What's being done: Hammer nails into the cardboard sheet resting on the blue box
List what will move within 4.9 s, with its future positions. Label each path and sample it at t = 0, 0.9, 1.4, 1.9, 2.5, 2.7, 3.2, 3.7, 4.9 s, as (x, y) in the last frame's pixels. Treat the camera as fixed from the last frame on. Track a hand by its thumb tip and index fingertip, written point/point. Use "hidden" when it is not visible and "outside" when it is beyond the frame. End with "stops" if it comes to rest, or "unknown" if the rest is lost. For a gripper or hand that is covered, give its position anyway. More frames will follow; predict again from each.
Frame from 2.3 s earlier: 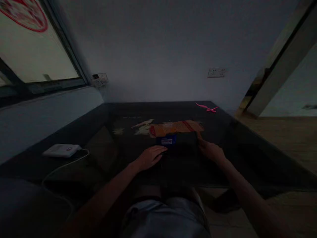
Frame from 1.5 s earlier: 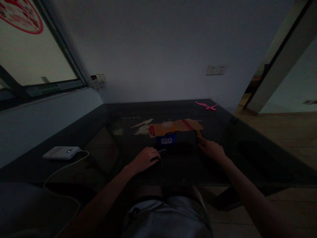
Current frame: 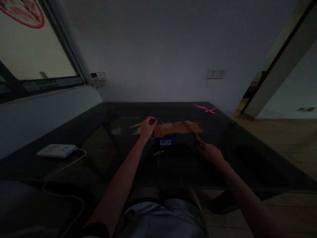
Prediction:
wooden-handled hammer: (200, 142) (201, 140) (212, 135) (220, 105) (181, 112) (176, 127) (175, 128) (178, 123) (178, 129)
right hand: (198, 146)/(197, 140) (197, 144)/(198, 136) (205, 135)/(206, 134) (213, 113)/(213, 111) (177, 121)/(175, 118) (172, 132)/(169, 128) (173, 132)/(168, 127) (174, 131)/(170, 124) (173, 135)/(168, 129)

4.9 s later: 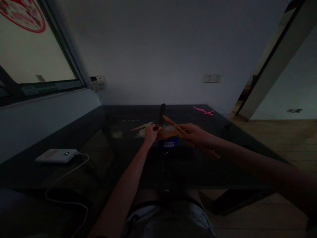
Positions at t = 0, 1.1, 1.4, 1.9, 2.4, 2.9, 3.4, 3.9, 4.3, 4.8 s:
wooden-handled hammer: (182, 130) (181, 131) (181, 129) (181, 131) (180, 132) (194, 135) (213, 164) (212, 171) stops
small metal nail: hidden hidden hidden hidden hidden hidden hidden (159, 157) (157, 156) (158, 144)
left hand: (160, 128)/(160, 129) (160, 128)/(160, 129) (160, 129)/(160, 129) (159, 128)/(160, 128) (159, 128)/(159, 128) (160, 129)/(161, 127) (153, 126)/(155, 124) (160, 159)/(158, 161) (155, 158)/(155, 159) (156, 147)/(158, 145)
right hand: (178, 136)/(172, 131) (178, 138)/(172, 131) (178, 136)/(172, 129) (178, 138)/(173, 132) (178, 139)/(172, 133) (191, 142)/(187, 132) (212, 171)/(207, 158) (212, 184)/(209, 170) stops

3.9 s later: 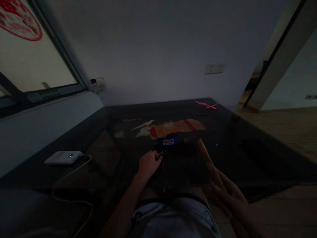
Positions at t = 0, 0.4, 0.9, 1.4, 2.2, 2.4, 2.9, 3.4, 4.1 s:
wooden-handled hammer: (213, 169) (213, 170) (214, 169) (210, 171) (195, 125) (185, 123) (181, 126) (180, 130) (180, 127)
small metal nail: (159, 155) (158, 155) (156, 143) (161, 122) (162, 125) stops
left hand: (160, 157)/(158, 160) (155, 156)/(155, 158) (154, 145)/(156, 144) (161, 121)/(161, 121) (161, 125)/(162, 125) stops
right hand: (213, 183)/(211, 168) (214, 184)/(212, 169) (214, 184)/(212, 168) (211, 184)/(210, 169) (191, 136)/(187, 122) (181, 131)/(175, 123) (179, 132)/(173, 125) (178, 135)/(173, 129) (178, 135)/(172, 127)

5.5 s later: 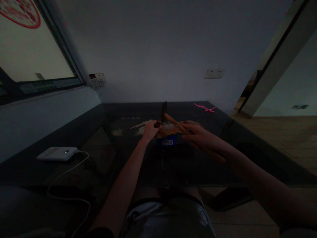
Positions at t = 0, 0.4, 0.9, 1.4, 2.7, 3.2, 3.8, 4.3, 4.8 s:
wooden-handled hammer: (184, 130) (184, 129) (189, 140) (189, 140) (179, 129) (179, 127) (181, 130) (183, 131) (191, 136)
right hand: (182, 137)/(175, 129) (182, 136)/(175, 129) (186, 147)/(180, 139) (185, 147)/(180, 139) (176, 135)/(170, 129) (177, 135)/(170, 128) (179, 136)/(173, 129) (180, 137)/(174, 130) (188, 143)/(182, 134)

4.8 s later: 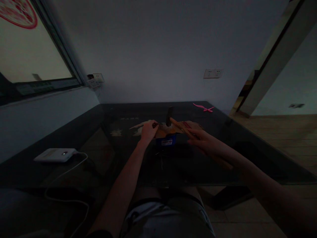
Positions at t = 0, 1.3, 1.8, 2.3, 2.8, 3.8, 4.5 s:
wooden-handled hammer: (190, 136) (192, 146) (192, 146) (192, 146) (192, 143) (185, 129) (192, 141)
right hand: (187, 143)/(181, 134) (188, 152)/(183, 140) (188, 151)/(183, 139) (188, 152)/(182, 140) (187, 149)/(181, 138) (181, 136)/(175, 131) (188, 147)/(184, 137)

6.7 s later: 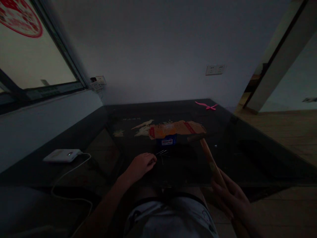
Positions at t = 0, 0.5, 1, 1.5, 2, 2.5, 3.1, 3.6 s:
wooden-handled hammer: (215, 171) (213, 166) (212, 165) (194, 133) (185, 129) (185, 126) (184, 128) (183, 132)
small metal nail: (156, 159) (162, 120) (164, 123) stops
left hand: (153, 163)/(156, 163) (161, 120)/(161, 119) (163, 124)/(163, 123) stops
right hand: (214, 183)/(212, 169) (212, 179)/(210, 163) (210, 175)/(208, 162) (191, 142)/(188, 129) (182, 133)/(175, 128) (181, 133)/(175, 127) (181, 135)/(174, 127) (182, 137)/(174, 128)

